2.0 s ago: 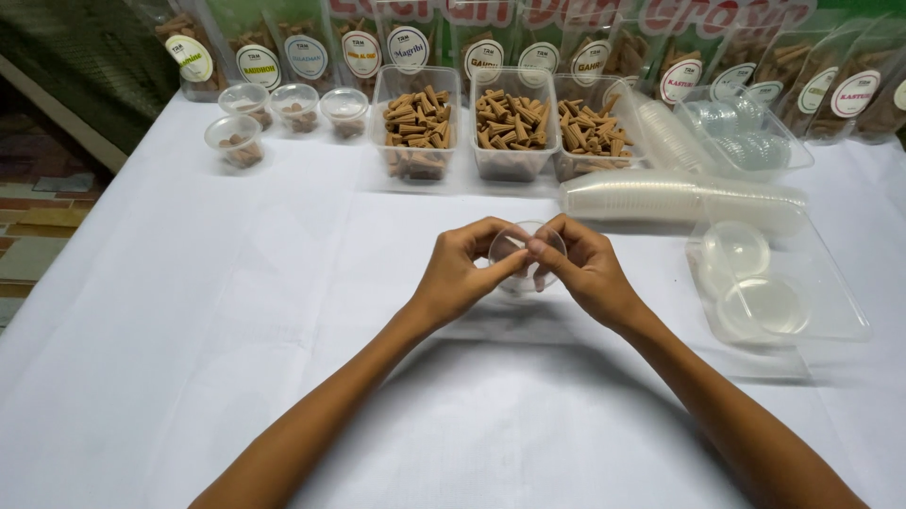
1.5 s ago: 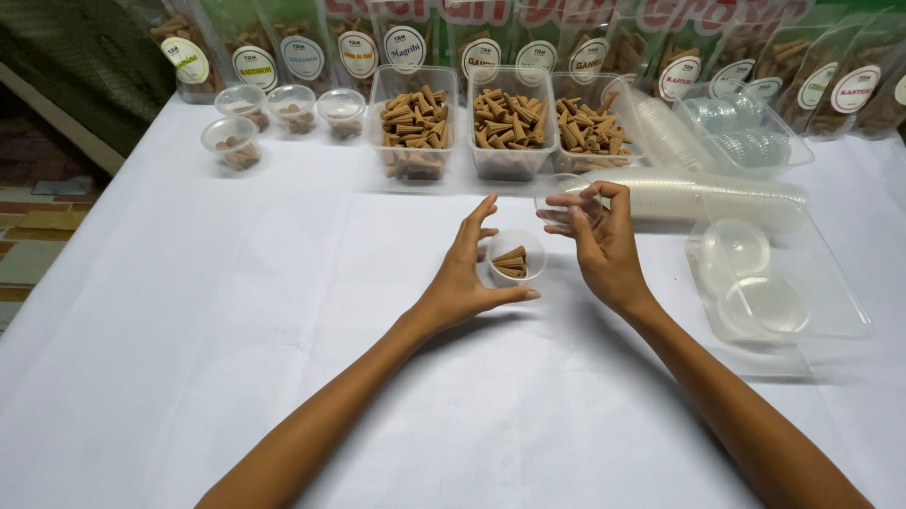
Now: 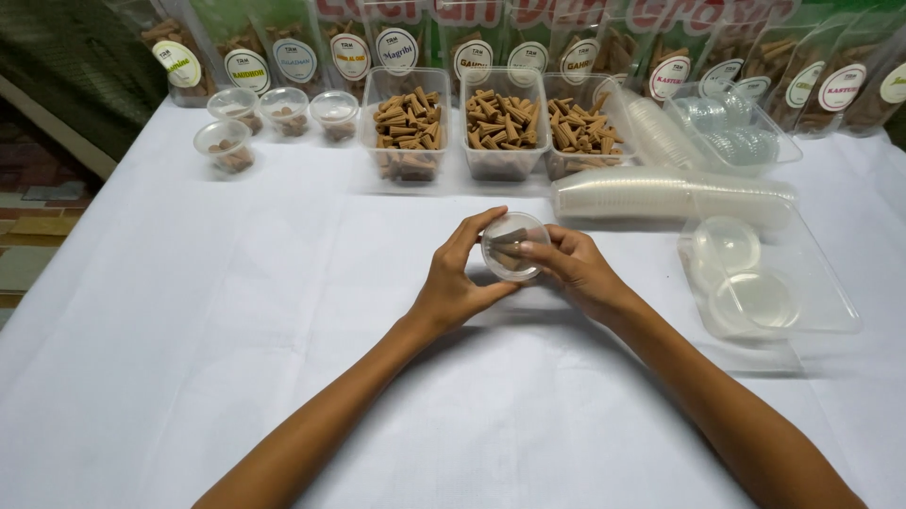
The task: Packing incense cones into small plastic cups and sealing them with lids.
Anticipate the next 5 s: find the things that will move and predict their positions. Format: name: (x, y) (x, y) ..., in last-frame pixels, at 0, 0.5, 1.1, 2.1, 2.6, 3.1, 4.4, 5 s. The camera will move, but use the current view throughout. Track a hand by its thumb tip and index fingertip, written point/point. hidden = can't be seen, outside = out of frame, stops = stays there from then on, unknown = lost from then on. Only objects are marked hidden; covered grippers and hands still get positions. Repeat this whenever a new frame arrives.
small clear plastic cup with cones: (514, 250) (531, 255) (522, 283) (526, 238) (531, 239) (525, 246) (520, 247) (495, 235)
round clear plastic lid: (515, 245) (532, 251) (522, 276) (527, 233) (535, 237) (525, 241) (521, 244) (495, 230)
left hand: (526, 282)/(505, 205) (529, 259)/(519, 214) (526, 253)/(526, 234) (526, 246)/(503, 218) (543, 268)/(511, 201) (523, 242)/(517, 211) (511, 235)/(508, 226) (484, 221)/(475, 216)
right hand: (516, 241)/(509, 238) (526, 228)/(520, 234) (515, 256)/(509, 252) (531, 238)/(522, 224) (535, 224)/(527, 228) (523, 245)/(528, 233) (538, 224)/(517, 224) (519, 246)/(528, 212)

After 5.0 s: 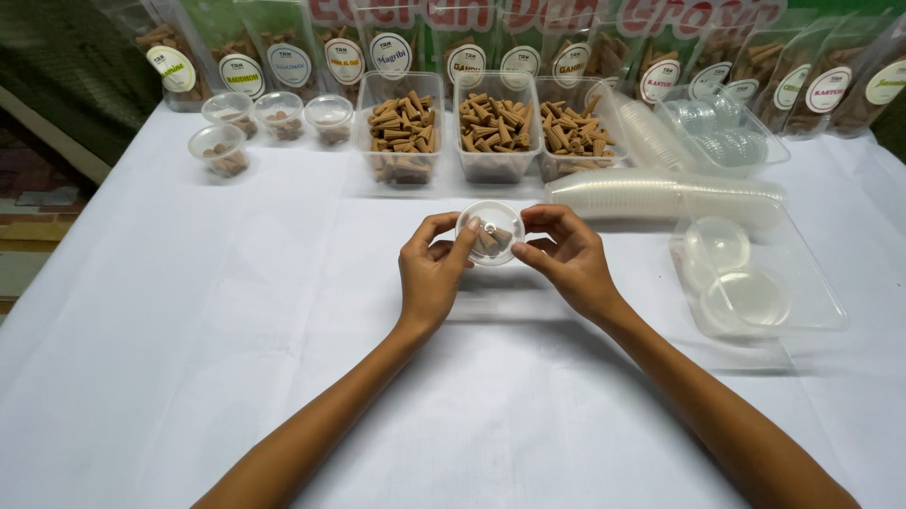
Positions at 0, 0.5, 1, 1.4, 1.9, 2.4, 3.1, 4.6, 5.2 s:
small clear plastic cup with cones: (490, 236) (416, 251) (302, 217) (280, 168) (273, 145) (272, 138) (268, 144) stops
round clear plastic lid: (490, 232) (415, 243) (299, 207) (277, 160) (270, 136) stops
left hand: (479, 223)/(469, 218) (404, 245)/(396, 237) (276, 210)/(271, 207) (267, 172)/(250, 166) (275, 159)/(248, 150) (274, 153)/(246, 142) (272, 172)/(258, 163) (544, 219)/(541, 207) (567, 217)/(576, 177)
right hand: (514, 248)/(522, 214) (440, 252)/(442, 223) (317, 221)/(324, 190) (300, 174)/(313, 150) (310, 172)/(301, 133) (310, 164)/(296, 126) (305, 183)/(302, 139) (563, 231)/(567, 218) (592, 226)/(586, 189)

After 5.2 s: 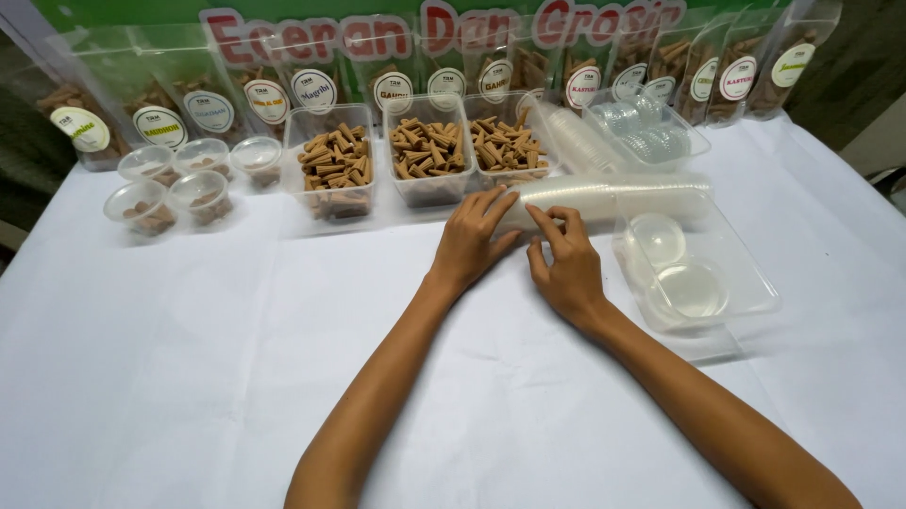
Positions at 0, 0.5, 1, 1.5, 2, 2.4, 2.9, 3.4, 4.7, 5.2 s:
small clear plastic cup: hidden (482, 224) (427, 241) (351, 242) (335, 240) stops
brown incense cone: hidden hidden hidden hidden hidden hidden hidden (347, 162) (341, 244) (333, 245)
left hand: (517, 233)/(519, 194) (499, 236)/(495, 197) (440, 265)/(407, 214) (364, 265)/(323, 223) (351, 259)/(310, 223) stops
right hand: (539, 241)/(528, 205) (538, 241)/(532, 206) (515, 242)/(506, 210) (373, 238)/(370, 217) (363, 218)/(362, 196) (330, 182)/(339, 171) (357, 173)/(356, 161) (328, 174)/(323, 162) (350, 249)/(341, 238) (318, 230)/(324, 220)

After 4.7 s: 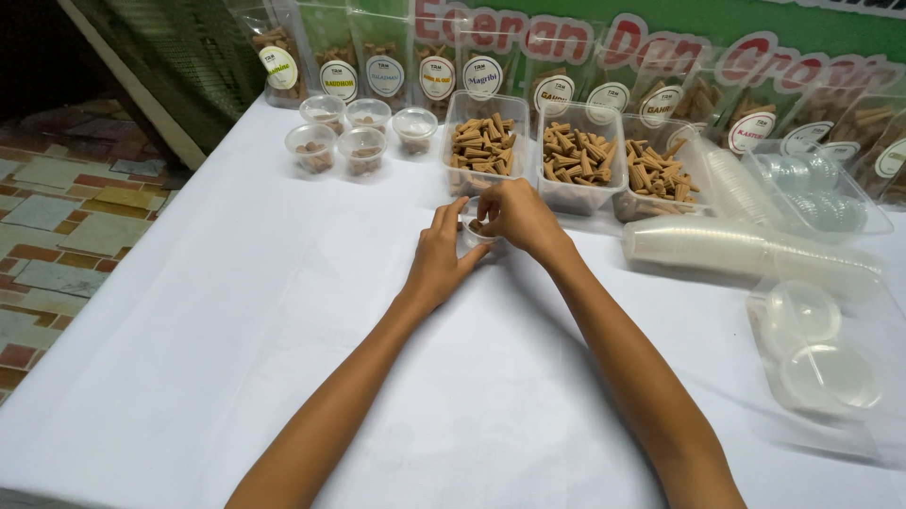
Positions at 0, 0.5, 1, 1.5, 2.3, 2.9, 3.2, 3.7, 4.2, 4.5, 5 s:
right hand: (484, 233)/(480, 220) (472, 208)/(478, 200) (477, 164)/(479, 155) (477, 164)/(477, 157) (477, 222)/(493, 210) (483, 226)/(480, 218) (484, 228)/(483, 221) (483, 224)/(484, 221) (485, 174)/(486, 168) (486, 165)/(480, 152) (492, 168)/(480, 169)

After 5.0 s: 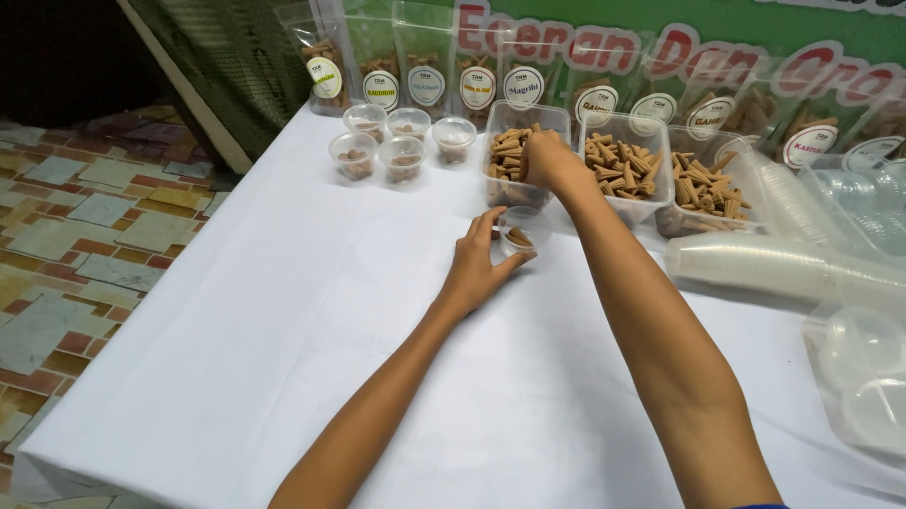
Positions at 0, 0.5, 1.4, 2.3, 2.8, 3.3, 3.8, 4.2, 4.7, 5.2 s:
brown incense cone: hidden (528, 152) (512, 231) (515, 234) (518, 232) hidden hidden hidden hidden hidden
brown incense cone: hidden hidden hidden hidden hidden hidden (524, 148) (515, 230) stops
right hand: (528, 179)/(515, 181) (520, 162)/(534, 154) (516, 241)/(532, 238) (520, 241)/(513, 233) (542, 156)/(541, 149) (540, 176)/(542, 165) (508, 156)/(520, 142) (519, 234)/(514, 217) (523, 237)/(517, 229) (520, 220)/(519, 212)

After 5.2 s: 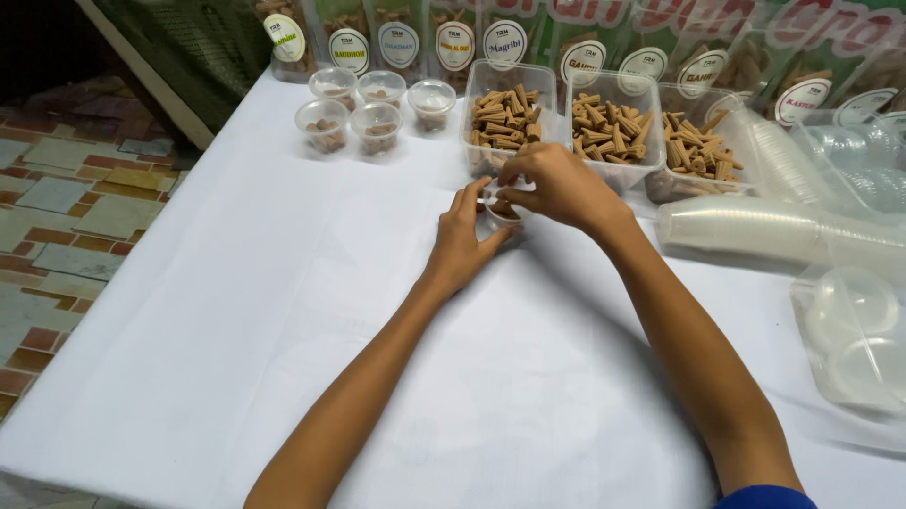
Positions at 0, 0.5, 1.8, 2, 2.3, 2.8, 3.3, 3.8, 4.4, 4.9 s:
brown incense cone: hidden hidden (511, 174) (498, 205) (494, 211) (494, 209) (495, 209) (493, 208) (499, 212) hidden
right hand: (505, 195)/(504, 186) (503, 126)/(504, 112) (507, 180)/(505, 174) (506, 211)/(503, 198) (503, 222)/(504, 210) (507, 220)/(508, 213) (506, 222)/(509, 216) (493, 212)/(495, 210) (499, 179)/(497, 174) (500, 117)/(493, 105)

